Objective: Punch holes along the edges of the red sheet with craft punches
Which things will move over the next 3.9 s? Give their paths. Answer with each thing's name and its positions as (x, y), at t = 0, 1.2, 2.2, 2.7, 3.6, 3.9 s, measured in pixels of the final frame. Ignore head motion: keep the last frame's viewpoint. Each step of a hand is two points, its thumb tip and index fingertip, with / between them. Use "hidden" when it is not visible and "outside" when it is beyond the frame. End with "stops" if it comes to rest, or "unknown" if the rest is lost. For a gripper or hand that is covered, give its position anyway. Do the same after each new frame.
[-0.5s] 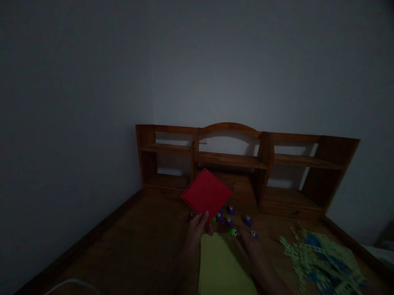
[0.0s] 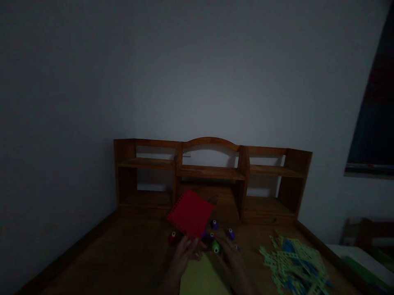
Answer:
red paper sheet: (191, 216) (206, 220) (193, 212) (197, 212) stops
left hand: (198, 238)/(200, 237) (205, 245)/(202, 254) (200, 239)/(198, 253) (204, 245)/(201, 254) (203, 243)/(198, 257) (201, 242)/(197, 260)

